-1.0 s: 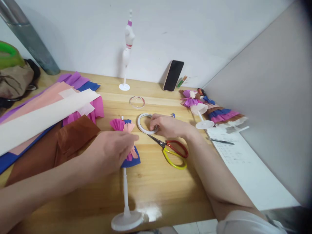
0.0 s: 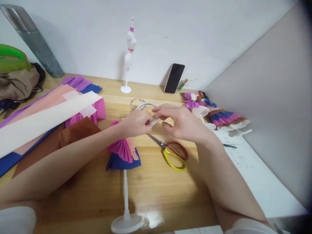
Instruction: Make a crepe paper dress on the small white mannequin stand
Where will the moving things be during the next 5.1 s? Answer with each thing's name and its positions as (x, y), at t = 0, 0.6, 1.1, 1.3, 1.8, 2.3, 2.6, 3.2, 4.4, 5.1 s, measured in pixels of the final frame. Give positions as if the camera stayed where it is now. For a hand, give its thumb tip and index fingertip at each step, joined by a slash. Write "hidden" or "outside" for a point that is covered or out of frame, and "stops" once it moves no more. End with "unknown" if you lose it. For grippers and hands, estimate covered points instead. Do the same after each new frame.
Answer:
white double-sided tape roll: (147, 114) (149, 121) (149, 113) (150, 113) (150, 111) (150, 110) (147, 109) (139, 100) hidden (144, 103)
red and yellow scissors: (170, 151) (170, 151) (170, 151) (170, 151) (170, 151) (170, 151) (170, 151) (166, 153) (161, 136) (157, 128)
left hand: (150, 124)/(147, 129) (145, 127)/(144, 134) (137, 101)/(136, 106) (143, 118)/(140, 117) (141, 110)/(137, 113) (139, 110)/(132, 112) (137, 106)/(130, 107) (135, 96)/(130, 97) unknown
right hand: (167, 123)/(156, 122) (160, 113)/(152, 113) (159, 113)/(157, 117) (161, 111)/(158, 115) (162, 110)/(159, 114) (168, 106)/(160, 107) (170, 105)/(162, 102) (157, 144)/(165, 146) (175, 147)/(156, 131) (164, 118)/(149, 126)

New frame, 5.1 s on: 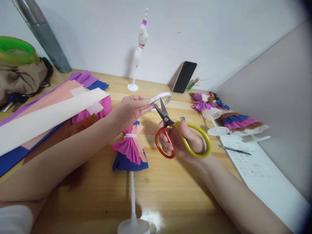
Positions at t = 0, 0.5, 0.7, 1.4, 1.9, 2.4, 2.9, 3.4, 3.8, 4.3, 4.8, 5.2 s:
white double-sided tape roll: (160, 101) (165, 105) (165, 105) (162, 110) (165, 123) (167, 120) (166, 118) (165, 122) (155, 122) (151, 123) stops
red and yellow scissors: (175, 131) (175, 130) (174, 129) (172, 133) (174, 150) stops
short thin strip of white tape: hidden hidden hidden hidden hidden hidden hidden hidden hidden hidden (149, 119) (139, 139)
left hand: (152, 103)/(149, 104) (156, 110)/(150, 111) (156, 111)/(150, 113) (157, 112)/(153, 114) (164, 127)/(157, 128) (160, 121)/(156, 121) (160, 120)/(155, 120) (165, 126)/(158, 126) (153, 123)/(151, 123) (154, 107)/(152, 112) (148, 126)/(144, 132) (124, 148)/(124, 149)
right hand: (180, 119)/(160, 127) (178, 117)/(160, 125) (176, 118)/(161, 125) (169, 123)/(161, 130) (178, 152)/(169, 144) (176, 124)/(175, 122) (188, 119)/(185, 129) (176, 122)/(169, 117) (162, 126)/(158, 127) (164, 115)/(159, 110) (150, 117)/(156, 122) (151, 134)/(157, 144)

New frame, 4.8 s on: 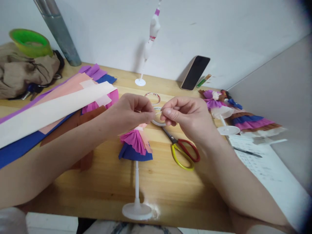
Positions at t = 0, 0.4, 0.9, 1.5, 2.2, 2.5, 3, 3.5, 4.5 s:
short thin strip of white tape: (158, 110) (147, 129) (132, 156) (125, 160) (124, 160) (126, 164) (124, 164) (128, 165) (128, 152)
left hand: (156, 117)/(152, 122) (132, 136)/(132, 139) (117, 159)/(114, 160) (125, 168)/(120, 178) (116, 172)/(111, 181) (119, 176)/(113, 185) (121, 177)/(116, 186) (118, 174)/(114, 183) (120, 159)/(117, 168)
right hand: (160, 109)/(165, 114) (160, 125)/(165, 135) (132, 146)/(135, 153) (130, 149)/(128, 154) (142, 139)/(135, 134) (131, 155)/(125, 150) (134, 143)/(129, 144) (129, 160)/(133, 160) (135, 151)/(132, 154)

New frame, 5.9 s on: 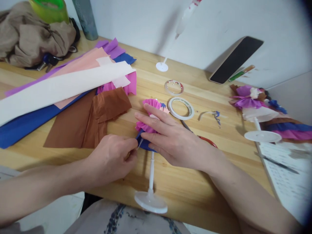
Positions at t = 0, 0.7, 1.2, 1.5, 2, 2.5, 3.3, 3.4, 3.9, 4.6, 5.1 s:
short thin strip of white tape: (140, 143) (139, 139) (139, 137) (140, 137) (139, 137) (138, 138) (138, 137) (138, 137) hidden hidden hidden
left hand: (129, 150)/(127, 160) (131, 146)/(127, 155) (131, 142)/(127, 153) (131, 143)/(126, 154) (131, 142)/(126, 152) (130, 142)/(127, 151) (132, 138)/(129, 149) (132, 139)/(130, 147) (136, 140)/(136, 142) (132, 140)/(132, 147) (130, 139)/(131, 148)
right hand: (151, 140)/(142, 142) (152, 138)/(140, 141) (153, 134)/(143, 139) (152, 130)/(143, 133) (151, 130)/(142, 132) (146, 131)/(138, 135) (146, 130)/(138, 136) (146, 130)/(138, 136) (145, 130)/(136, 136) (146, 131)/(137, 136) (145, 131)/(139, 136)

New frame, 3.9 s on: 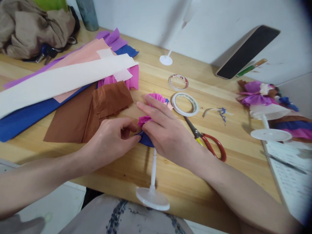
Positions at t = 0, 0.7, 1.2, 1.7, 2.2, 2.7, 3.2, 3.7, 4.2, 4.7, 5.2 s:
left hand: (137, 135)/(138, 138) (133, 136)/(133, 143) (131, 135)/(132, 143) (130, 134)/(132, 143) (132, 136)/(132, 143) (137, 141)/(133, 144) (132, 137)/(134, 143) (131, 136)/(132, 144) (133, 139)/(134, 144) (134, 141)/(134, 149) (133, 140)/(132, 148)
right hand: (148, 126)/(138, 132) (148, 126)/(139, 132) (147, 127)/(141, 132) (145, 128)/(140, 133) (149, 128)/(141, 134) (148, 128)/(140, 133) (149, 127)/(141, 134) (146, 130)/(144, 135) (155, 133)/(154, 140) (149, 128)/(145, 138) (149, 128)/(142, 133)

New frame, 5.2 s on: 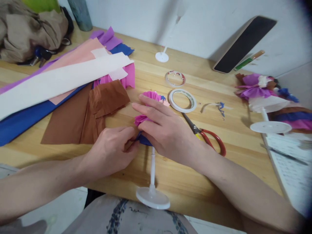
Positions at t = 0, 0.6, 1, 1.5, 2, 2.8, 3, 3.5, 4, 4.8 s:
left hand: (130, 139)/(129, 147) (130, 138)/(128, 148) (131, 138)/(130, 146) (137, 143)/(132, 148) (137, 139)/(133, 142) (142, 141)/(135, 151) (142, 140)/(134, 151) (138, 145)/(141, 148) (138, 142)/(124, 153) (138, 136)/(133, 148)
right hand: (145, 126)/(139, 132) (145, 126)/(142, 134) (148, 125)/(142, 132) (145, 125)/(142, 133) (147, 128)/(144, 137) (146, 127)/(143, 135) (147, 127)/(142, 135) (147, 127)/(142, 134) (148, 127)/(142, 135) (149, 127)/(144, 136)

